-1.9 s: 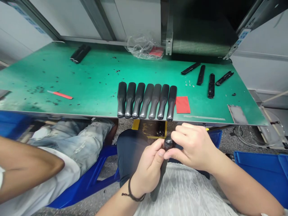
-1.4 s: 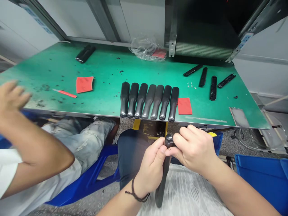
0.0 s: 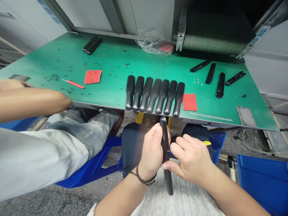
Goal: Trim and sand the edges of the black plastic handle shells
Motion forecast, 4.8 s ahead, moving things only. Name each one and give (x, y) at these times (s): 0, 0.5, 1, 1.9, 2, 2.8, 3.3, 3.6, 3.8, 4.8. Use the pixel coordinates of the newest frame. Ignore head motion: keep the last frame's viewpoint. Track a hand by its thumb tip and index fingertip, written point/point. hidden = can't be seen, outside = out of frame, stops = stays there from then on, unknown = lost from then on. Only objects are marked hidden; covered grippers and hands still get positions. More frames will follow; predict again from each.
black plastic handle shell: (166, 155) (164, 152) (160, 142) (153, 127) (152, 129) (137, 130) (155, 137) (172, 136) (176, 138) (159, 136)
yellow craft knife: (191, 147) (190, 149) (188, 152) (194, 152) (192, 151) (174, 138) (184, 157) (198, 146) (201, 143) (221, 105)
red sanding pad: (190, 102) (190, 102) (190, 102) (190, 102) (190, 102) (190, 102) (190, 102) (190, 102) (190, 102) (195, 108)
right hand: (162, 165)/(175, 155) (161, 165)/(175, 159) (158, 174)/(174, 163) (163, 158)/(176, 159) (163, 158)/(175, 158) (169, 139)/(165, 132) (173, 157)/(171, 155) (186, 143)/(192, 150) (190, 141)/(188, 145) (192, 101)/(197, 99)

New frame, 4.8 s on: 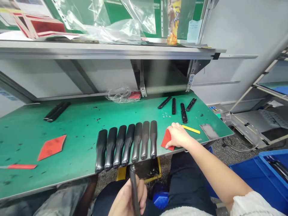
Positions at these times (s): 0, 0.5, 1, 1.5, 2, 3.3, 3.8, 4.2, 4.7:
black plastic handle shell: (135, 193) (149, 186) (152, 188) (157, 189) (155, 186) (144, 195) (155, 186) (160, 207) (146, 184)
red sanding pad: (169, 140) (169, 176) (178, 167) (171, 179) (172, 180) (173, 180) (180, 178) (166, 169) (159, 208)
left hand: (130, 181)/(136, 194) (159, 177)/(151, 172) (152, 173)/(153, 176) (162, 186)/(162, 182) (135, 105)/(136, 114) (157, 183)/(160, 184) (158, 181)/(155, 187) (155, 169)/(162, 183) (136, 148)/(141, 165)
right hand: (164, 135)/(167, 131) (173, 177)/(175, 172) (178, 163)/(177, 162) (162, 177)/(172, 172) (162, 178)/(174, 173) (163, 173)/(175, 177) (170, 170)/(181, 172) (156, 165)/(167, 164) (147, 207)/(161, 200)

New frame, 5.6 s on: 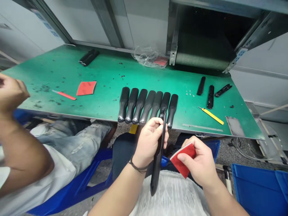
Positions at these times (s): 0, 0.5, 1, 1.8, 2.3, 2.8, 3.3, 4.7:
black plastic handle shell: (158, 154) (162, 145) (164, 138) (194, 112) stops
black plastic handle shell: (172, 110) (172, 110) (172, 110) (176, 102) (176, 110) (185, 149) (184, 164) (176, 163)
red sanding pad: (183, 158) (192, 138) (172, 182) (201, 170) (200, 168) (218, 152) (212, 153) (211, 150)
right hand: (177, 154)/(185, 155) (183, 130)/(195, 136) (161, 181)/(178, 180) (198, 169)/(203, 170) (196, 166)/(202, 166) (219, 147)/(216, 146) (208, 150)/(216, 152) (205, 141)/(214, 149)

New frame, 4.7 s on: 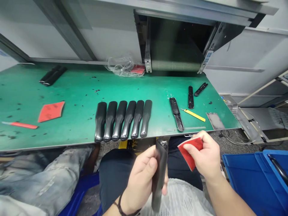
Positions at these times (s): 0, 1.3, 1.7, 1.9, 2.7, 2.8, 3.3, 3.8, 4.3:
black plastic handle shell: (159, 174) (144, 141) (159, 166) (158, 179) (155, 142) (158, 134) (170, 116) stops
black plastic handle shell: (146, 118) (146, 118) (146, 118) (146, 118) (146, 118) (146, 118) (150, 117) (155, 115) (174, 176)
red sanding pad: (191, 151) (179, 179) (182, 157) (182, 147) (168, 184) (176, 182) (188, 178) (187, 171) (187, 159)
left hand: (156, 154)/(166, 164) (143, 118)/(141, 118) (170, 144)/(164, 142) (175, 152)/(171, 136) (154, 119)/(154, 113) (156, 115)/(156, 107) (159, 107)/(157, 101) (155, 122)/(154, 113) (170, 159)/(172, 157)
right hand: (184, 145)/(194, 149) (169, 176)/(183, 174) (173, 149)/(185, 151) (172, 142)/(186, 144) (162, 185)/(176, 181) (170, 180)/(182, 178) (180, 172)/(190, 172) (181, 166)/(189, 167) (181, 159)/(190, 151)

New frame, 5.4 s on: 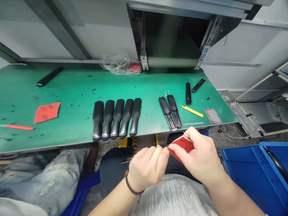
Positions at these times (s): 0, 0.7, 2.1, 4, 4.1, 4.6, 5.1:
black plastic handle shell: (151, 156) (163, 157) (146, 136) (156, 111) stops
black plastic handle shell: (135, 116) (135, 116) (135, 116) (138, 115) (139, 116) (145, 159) (157, 161)
red sanding pad: (181, 149) (188, 153) (179, 175) (180, 179) (179, 178) (184, 162) (185, 161)
left hand: (167, 153)/(167, 154) (177, 158)/(169, 158) (134, 114)/(141, 114) (141, 111)/(143, 109) (141, 114)/(143, 110) (148, 145)/(157, 131) (163, 160)/(163, 154)
right hand: (174, 144)/(188, 150) (177, 147)/(192, 151) (165, 177)/(178, 169) (174, 177)/(180, 172) (173, 178)/(178, 172) (176, 157)/(184, 155) (174, 144)/(173, 147)

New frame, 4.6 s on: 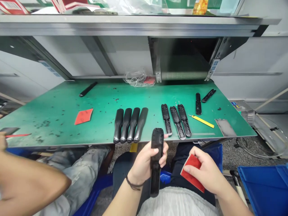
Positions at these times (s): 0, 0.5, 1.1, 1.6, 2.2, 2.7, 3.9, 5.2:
black plastic handle shell: (156, 162) (167, 165) (147, 170) (156, 177) (148, 169) (151, 166) (163, 173) (158, 177)
red sanding pad: (193, 172) (193, 168) (179, 158) (174, 162) (177, 158) (178, 158) (174, 166) (177, 152)
left hand: (159, 150)/(167, 137) (172, 166)/(172, 160) (154, 161)/(155, 157) (162, 169)/(167, 169) (167, 162)/(165, 166) (167, 162)/(168, 166) (164, 141)/(164, 153) (173, 150)/(171, 137)
right hand: (184, 166)/(192, 164) (183, 151)/(182, 154) (175, 152)/(176, 142) (166, 155)/(178, 158) (169, 153)/(183, 158) (170, 154)/(185, 158) (164, 159)/(177, 157) (167, 146)/(182, 148)

